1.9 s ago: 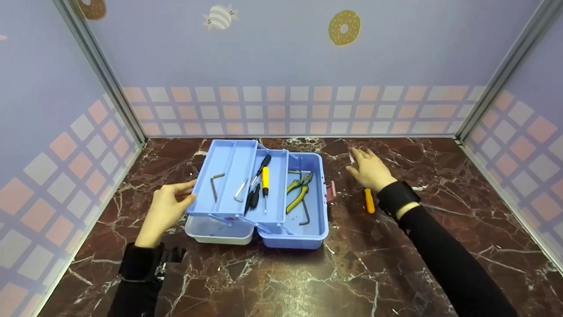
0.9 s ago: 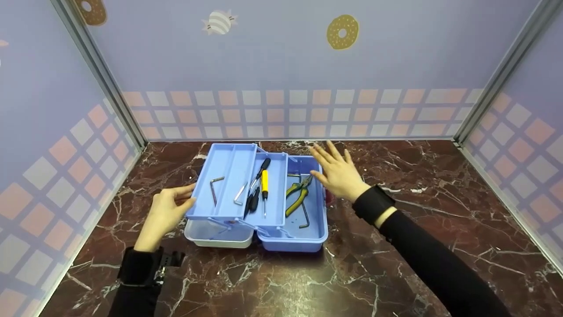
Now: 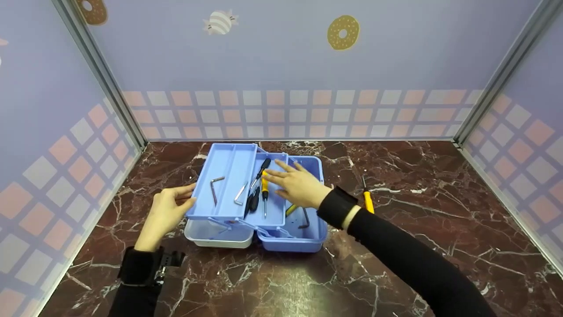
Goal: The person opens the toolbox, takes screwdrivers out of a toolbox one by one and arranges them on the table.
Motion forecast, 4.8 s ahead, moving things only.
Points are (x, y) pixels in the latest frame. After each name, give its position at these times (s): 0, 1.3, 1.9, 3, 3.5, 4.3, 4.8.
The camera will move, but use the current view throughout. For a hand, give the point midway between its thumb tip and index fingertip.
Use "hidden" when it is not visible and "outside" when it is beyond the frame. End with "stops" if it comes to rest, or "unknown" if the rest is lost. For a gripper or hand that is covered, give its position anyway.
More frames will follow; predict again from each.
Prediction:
yellow-handled screwdriver: (265, 188) hidden (286, 170) (337, 156) (362, 168) (379, 192) (377, 194)
right hand: (265, 181) (267, 191) (280, 170) (333, 152) (358, 164) (376, 187) (374, 186)

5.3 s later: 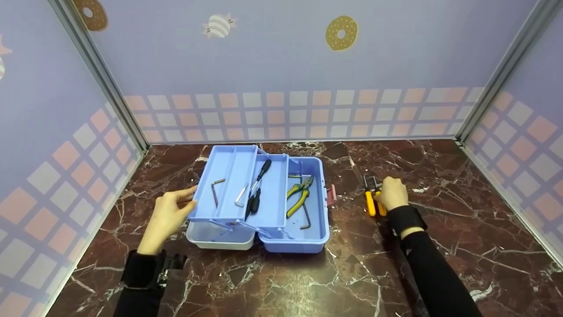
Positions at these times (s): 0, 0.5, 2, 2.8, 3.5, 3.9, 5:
right hand: (376, 189) (375, 189) (362, 163) (312, 163) (272, 169) (265, 166) (269, 171)

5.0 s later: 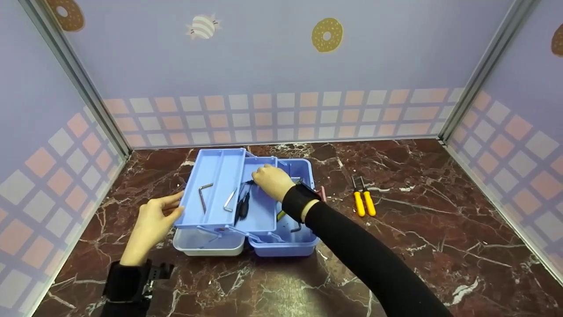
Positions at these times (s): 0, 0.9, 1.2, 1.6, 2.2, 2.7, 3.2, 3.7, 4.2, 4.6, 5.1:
black-handled screwdriver: (254, 182) (265, 171) (278, 163) (297, 157) (313, 160) (332, 165) (358, 173) (376, 189) (377, 197) stops
right hand: (258, 174) (273, 160) (288, 156) (302, 154) (312, 161) (330, 164) (355, 173) (373, 189) (376, 200) stops

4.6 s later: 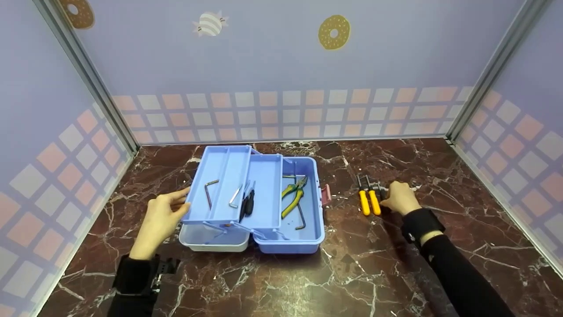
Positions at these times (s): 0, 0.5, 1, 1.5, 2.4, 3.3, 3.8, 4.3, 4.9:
right hand: (381, 200) (381, 198) (383, 193) (377, 176) (343, 172) (298, 177) (267, 187) (257, 191) (248, 196)

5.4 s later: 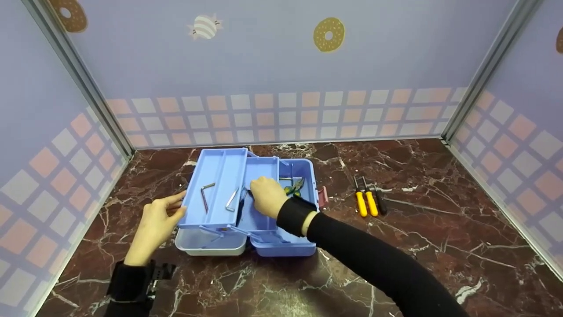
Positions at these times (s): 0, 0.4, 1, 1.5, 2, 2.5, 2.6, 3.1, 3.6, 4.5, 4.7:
black-handled screwdriver: (252, 195) (254, 190) (270, 187) (301, 184) (333, 179) (362, 176) (367, 176) (384, 184) (391, 194) (389, 200) (389, 201)
right hand: (254, 192) (257, 188) (275, 185) (302, 182) (324, 178) (357, 177) (363, 178) (379, 184) (387, 191) (386, 200) (386, 200)

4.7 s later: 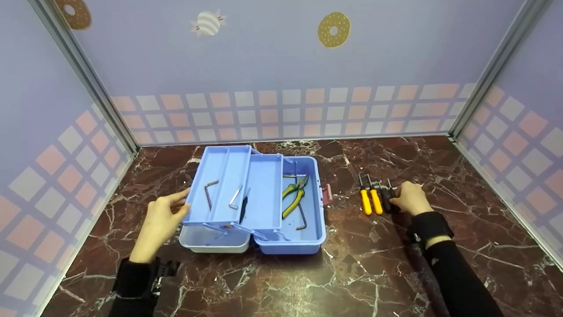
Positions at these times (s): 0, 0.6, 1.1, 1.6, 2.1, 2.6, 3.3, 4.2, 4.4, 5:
left hand: (187, 192) (187, 192) (187, 192) (187, 192) (187, 193) (187, 193) (187, 192) (188, 217) (191, 222) (189, 214)
right hand: (391, 198) (391, 199) (391, 198) (390, 192) (370, 177) (334, 185) (314, 188) (313, 192) (313, 190) (318, 191)

